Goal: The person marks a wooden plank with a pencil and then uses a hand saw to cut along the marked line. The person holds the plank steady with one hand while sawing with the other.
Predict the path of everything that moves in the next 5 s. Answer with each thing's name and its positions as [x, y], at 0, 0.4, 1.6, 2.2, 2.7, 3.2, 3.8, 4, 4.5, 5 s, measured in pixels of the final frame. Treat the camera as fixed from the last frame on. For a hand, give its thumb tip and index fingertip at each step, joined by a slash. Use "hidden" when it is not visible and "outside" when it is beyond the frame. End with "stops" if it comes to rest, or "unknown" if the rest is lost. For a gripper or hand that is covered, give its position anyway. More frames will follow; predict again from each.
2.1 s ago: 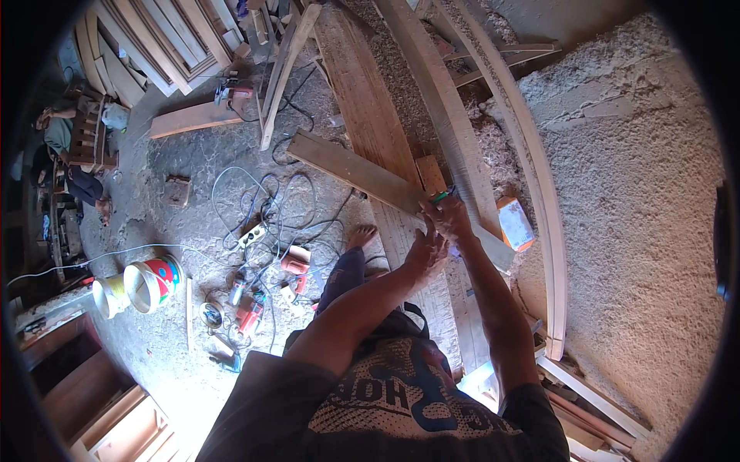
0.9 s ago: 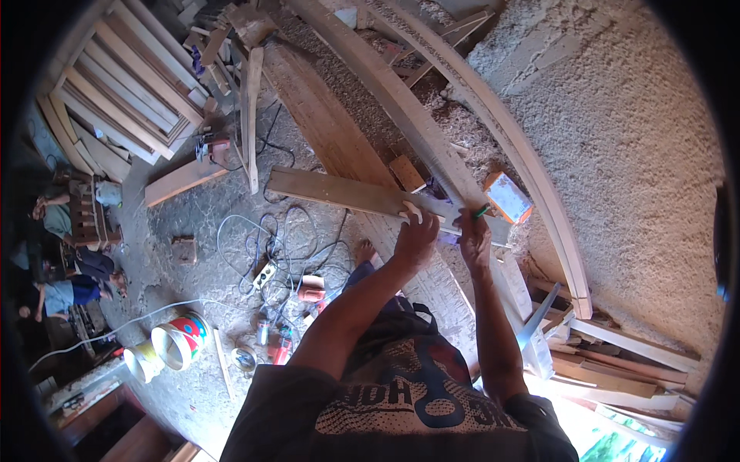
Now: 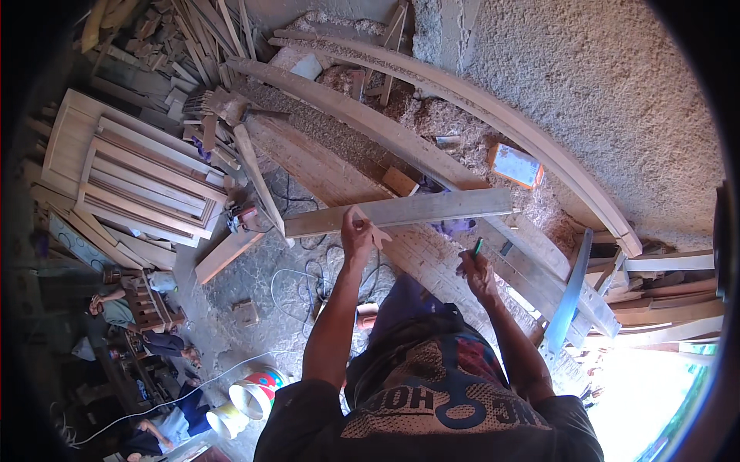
green pencil: [476, 248] [439, 243] [405, 207] stops
small thin wooden template: [372, 230] [387, 217] stops
left hand: [372, 221]/[361, 208] [369, 214]/[362, 214] [370, 222]/[368, 215] [375, 219]/[373, 217] [374, 218]/[373, 214] [374, 218]/[373, 215] [373, 217]/[372, 214] [374, 220]/[374, 214] [386, 240]/[378, 213] [387, 240]/[381, 210]
right hand: [465, 255]/[462, 259] [428, 254]/[426, 258] [401, 221]/[404, 202] [400, 214]/[403, 204] [399, 213]/[404, 204] [398, 212]/[404, 204] [400, 213]/[404, 206] [400, 213]/[404, 207] [400, 214]/[404, 208] [401, 213]/[408, 203]

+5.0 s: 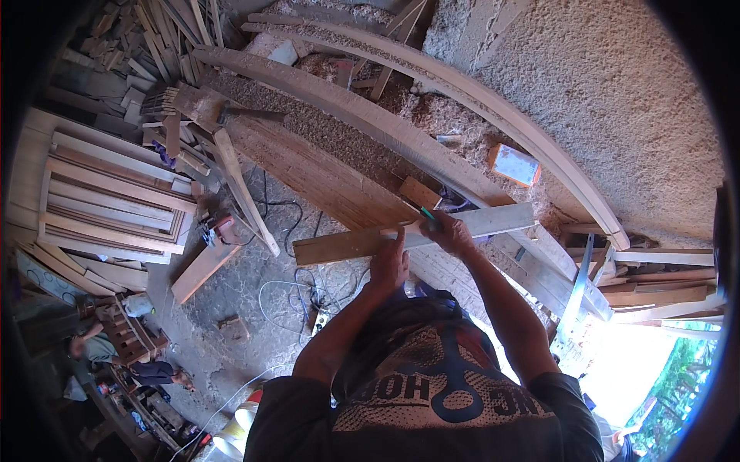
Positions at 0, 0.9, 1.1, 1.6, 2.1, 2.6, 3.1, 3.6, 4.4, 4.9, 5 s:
green pencil: [429, 217] [427, 219] [427, 218] [427, 218] [427, 219] [445, 184] [414, 211] [401, 214] [433, 220] [453, 224] [454, 229]
left hand: [407, 256]/[400, 226] [408, 256]/[400, 225] [409, 256]/[401, 225] [413, 263]/[405, 232] [414, 262]/[409, 230] stops
right hand: [423, 228]/[427, 215] [424, 230]/[426, 221] [424, 230]/[425, 219] [424, 230]/[425, 219] [423, 229]/[425, 218] [429, 187]/[427, 197] [399, 221]/[397, 216] [389, 226]/[387, 222] [431, 207]/[428, 200] [439, 219]/[438, 216] [441, 224]/[441, 218]

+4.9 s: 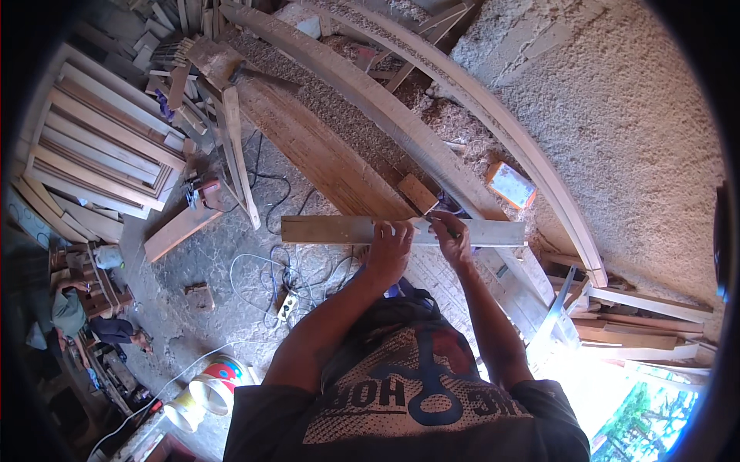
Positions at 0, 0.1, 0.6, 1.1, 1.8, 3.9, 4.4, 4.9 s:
green pencil: [446, 229] [446, 234] [439, 239] [439, 241] [433, 244] [447, 240] [460, 240] [386, 238]
left hand: [403, 247]/[407, 223] [404, 247]/[407, 225] [403, 246]/[407, 225] [402, 247]/[407, 224] [402, 248]/[409, 223] [402, 247]/[407, 226] [398, 224]/[413, 226] [394, 221]/[408, 227]
right hand: [435, 221]/[433, 217] [435, 226]/[435, 220] [430, 229]/[429, 225] [430, 231]/[429, 229] [424, 233]/[424, 232] [430, 237]/[428, 233] [437, 229]/[437, 227] [389, 248]/[387, 237]

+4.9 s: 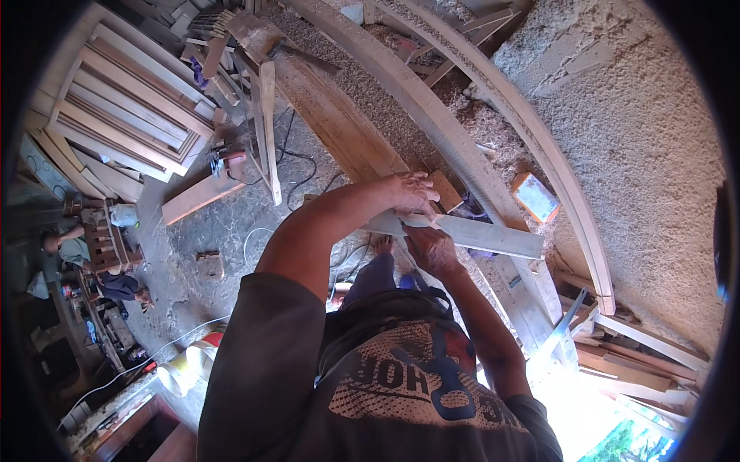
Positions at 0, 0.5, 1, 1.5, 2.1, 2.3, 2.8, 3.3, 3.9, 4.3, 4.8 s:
green pencil: [407, 231] [403, 227] [425, 233] [433, 234] [441, 235] [443, 235] [442, 202] [406, 196] [399, 195] [472, 195] hidden
small thin wooden template: [421, 219] [421, 219] [421, 219] [421, 219] [421, 219] [421, 219] [421, 219] [421, 219] [421, 219] [421, 219] [438, 221]
left hand: [417, 216]/[430, 223] [416, 213]/[432, 224] [418, 218]/[430, 225] [419, 218]/[429, 224] [423, 224]/[431, 225] [422, 221]/[433, 224] [423, 244]/[424, 223] [428, 252]/[429, 232] [427, 246]/[430, 232] [390, 225]/[389, 194] [369, 234]/[373, 196]
right hand: [409, 241]/[408, 230] [405, 240]/[403, 228] [425, 244]/[425, 235] [434, 249]/[433, 241] [445, 253]/[442, 242] [447, 251]/[445, 240] [421, 210]/[423, 200] [399, 204]/[404, 203] [394, 207]/[401, 201] [467, 203]/[466, 193] [415, 227]/[412, 211]

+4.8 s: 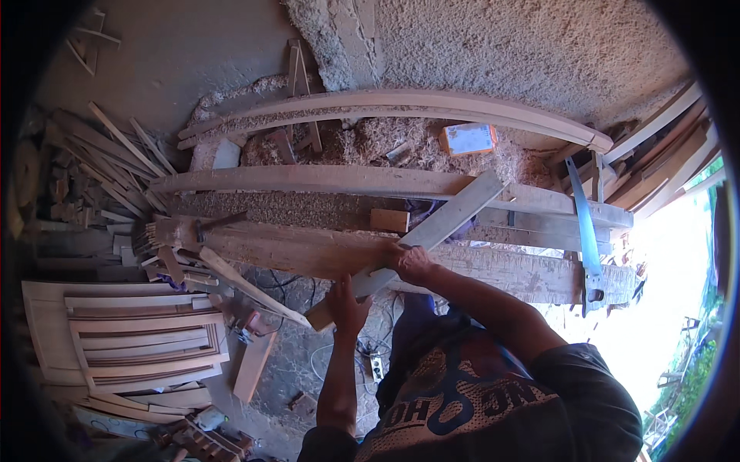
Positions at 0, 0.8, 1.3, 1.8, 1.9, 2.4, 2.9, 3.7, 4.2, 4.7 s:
straight wooden plank: [407, 247] [408, 243] [400, 246] [400, 246] [400, 246] [400, 246] [397, 246] [402, 245] [382, 239] [385, 240]
green pencil: hidden hidden [550, 264] [563, 265] [563, 265] [565, 270] [566, 275] [566, 275] [566, 275] hidden
small thin wooden template: [401, 247] [529, 276] [548, 283] [548, 283] [548, 283] [548, 283] [548, 283] [548, 283] [548, 283] hidden
hand saw: [587, 237] [587, 237] [587, 237] [587, 237] [587, 237] [587, 237] [591, 244] [604, 230] [603, 255] [516, 318]
left hand: [370, 300]/[346, 274] [406, 285]/[389, 269] [409, 294]/[395, 284] [412, 305]/[397, 299] [405, 302]/[388, 294] [385, 270]/[359, 259] [369, 289]/[347, 268] [386, 296]/[359, 283] [373, 285]/[349, 278] [382, 266]/[364, 255]
right hand: [394, 264]/[382, 256] [531, 278]/[534, 277] [550, 276]/[548, 262] [566, 277]/[564, 259] [566, 277]/[564, 260] [568, 277]/[573, 262] [575, 284]/[589, 273] [591, 269]/[599, 255] [607, 280]/[600, 227] [534, 282]/[527, 253]

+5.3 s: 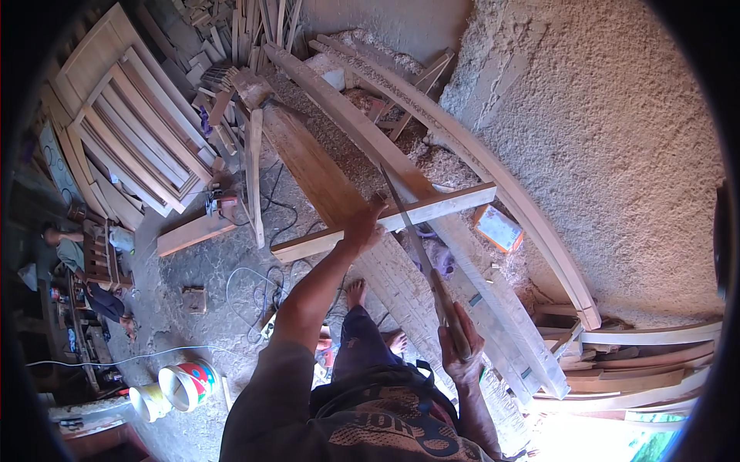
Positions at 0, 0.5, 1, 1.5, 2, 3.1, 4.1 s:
hand saw: [425, 266] [425, 271] [425, 271] [427, 276] [429, 280] [415, 246] [413, 232]
left hand: [380, 226]/[384, 206] [384, 222]/[389, 211] [383, 223]/[387, 213] [383, 223]/[388, 212] [384, 221]/[389, 209] [382, 203]/[377, 202] [380, 204]/[378, 201]
right hand: [443, 329]/[450, 308] [440, 330]/[450, 307] [441, 330]/[449, 308] [440, 335]/[451, 312] [441, 343]/[452, 322] [423, 302]/[434, 278] [420, 284]/[432, 261]

